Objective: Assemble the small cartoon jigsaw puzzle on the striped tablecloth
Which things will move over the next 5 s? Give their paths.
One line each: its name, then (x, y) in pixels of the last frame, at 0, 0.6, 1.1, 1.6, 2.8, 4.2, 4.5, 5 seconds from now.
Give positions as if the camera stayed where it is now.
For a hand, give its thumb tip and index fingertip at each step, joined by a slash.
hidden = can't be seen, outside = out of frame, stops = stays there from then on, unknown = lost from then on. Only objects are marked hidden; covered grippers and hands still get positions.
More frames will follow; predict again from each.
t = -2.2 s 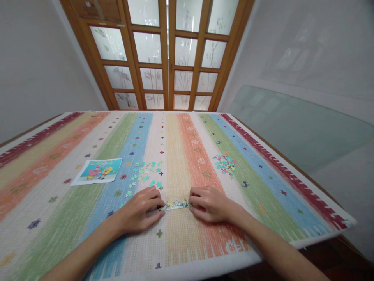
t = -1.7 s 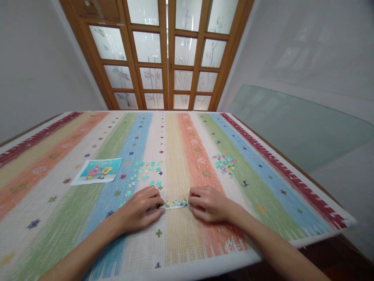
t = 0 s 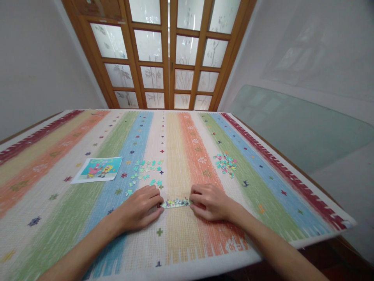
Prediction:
left hand: (162, 207)/(163, 209) (157, 192)/(155, 195) (145, 178)/(147, 173) (148, 172)/(152, 168) (143, 172)/(151, 168) (156, 205)/(160, 204) (156, 204)/(159, 205) (159, 207)/(160, 209)

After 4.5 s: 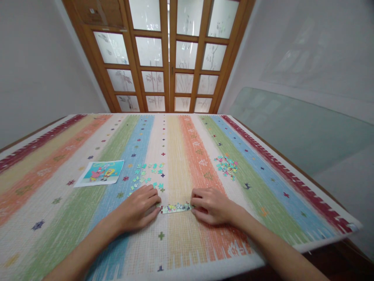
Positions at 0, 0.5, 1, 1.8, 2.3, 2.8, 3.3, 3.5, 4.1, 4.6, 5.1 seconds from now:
left hand: (158, 207)/(161, 208) (160, 211)/(161, 213) (160, 213)/(161, 215) (161, 211)/(160, 216) (162, 211)/(161, 214) (162, 213)/(161, 212) (147, 177)/(150, 169) (148, 173)/(152, 164) (147, 172)/(152, 166) (147, 173)/(151, 166) (150, 174)/(153, 169)

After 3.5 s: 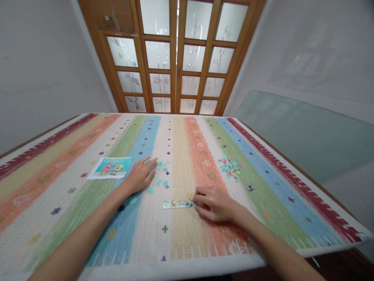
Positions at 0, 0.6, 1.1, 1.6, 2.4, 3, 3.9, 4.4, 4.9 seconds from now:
turquoise puzzle piece: hidden hidden hidden (157, 167) (183, 205) (187, 205) (198, 202) stops
left hand: (153, 170)/(157, 162) (153, 170)/(158, 164) (153, 171)/(156, 164) (156, 171)/(159, 166) (181, 208)/(184, 211) (181, 212)/(185, 211) (175, 208)/(180, 207) stops
right hand: (198, 206)/(198, 208) (198, 206)/(198, 208) (198, 206)/(199, 208) (198, 206)/(199, 208) (188, 217)/(184, 211) (191, 211)/(194, 213) (204, 208)/(200, 203) stops

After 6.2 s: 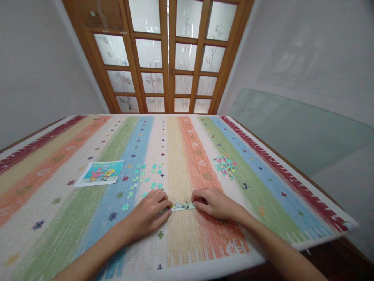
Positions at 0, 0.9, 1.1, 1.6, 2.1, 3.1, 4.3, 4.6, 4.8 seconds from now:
mint green puzzle piece: hidden hidden hidden (141, 183) (176, 209) (189, 207) (197, 205) stops
left hand: (170, 211)/(174, 210) (140, 181)/(145, 179) (140, 182)/(142, 180) (144, 184)/(142, 185) (174, 209)/(174, 209) (174, 210)/(174, 213) (170, 209)/(171, 213) stops
right hand: (197, 205)/(194, 207) (198, 205)/(194, 208) (198, 202)/(193, 204) (196, 197)/(193, 199) (188, 207)/(186, 204) (191, 213)/(188, 207) (201, 208)/(200, 207) stops

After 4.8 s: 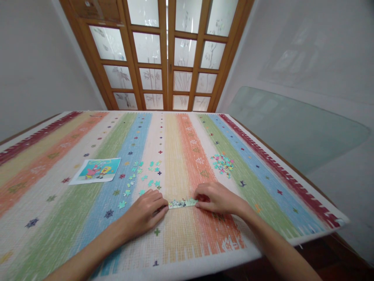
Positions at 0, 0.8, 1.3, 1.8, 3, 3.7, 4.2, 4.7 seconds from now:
left hand: (167, 207)/(168, 211) (167, 208)/(169, 212) (163, 210)/(169, 205) (163, 209)/(165, 209) (164, 210)/(164, 210) (120, 174)/(124, 172) (130, 177)/(135, 170) (131, 180)/(135, 176)

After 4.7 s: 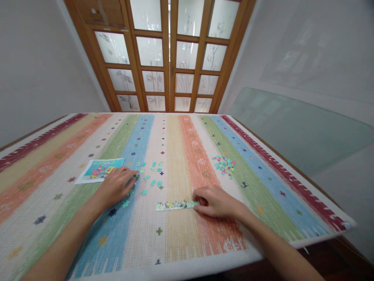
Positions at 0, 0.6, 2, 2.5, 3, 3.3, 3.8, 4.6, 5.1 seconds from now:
left hand: (134, 180)/(138, 176) (135, 184)/(133, 185) (152, 191)/(158, 189) (151, 191)/(159, 188) (158, 181)/(162, 174) (156, 182)/(160, 182) (153, 183)/(158, 181) (154, 183)/(158, 180) (153, 184)/(153, 184)

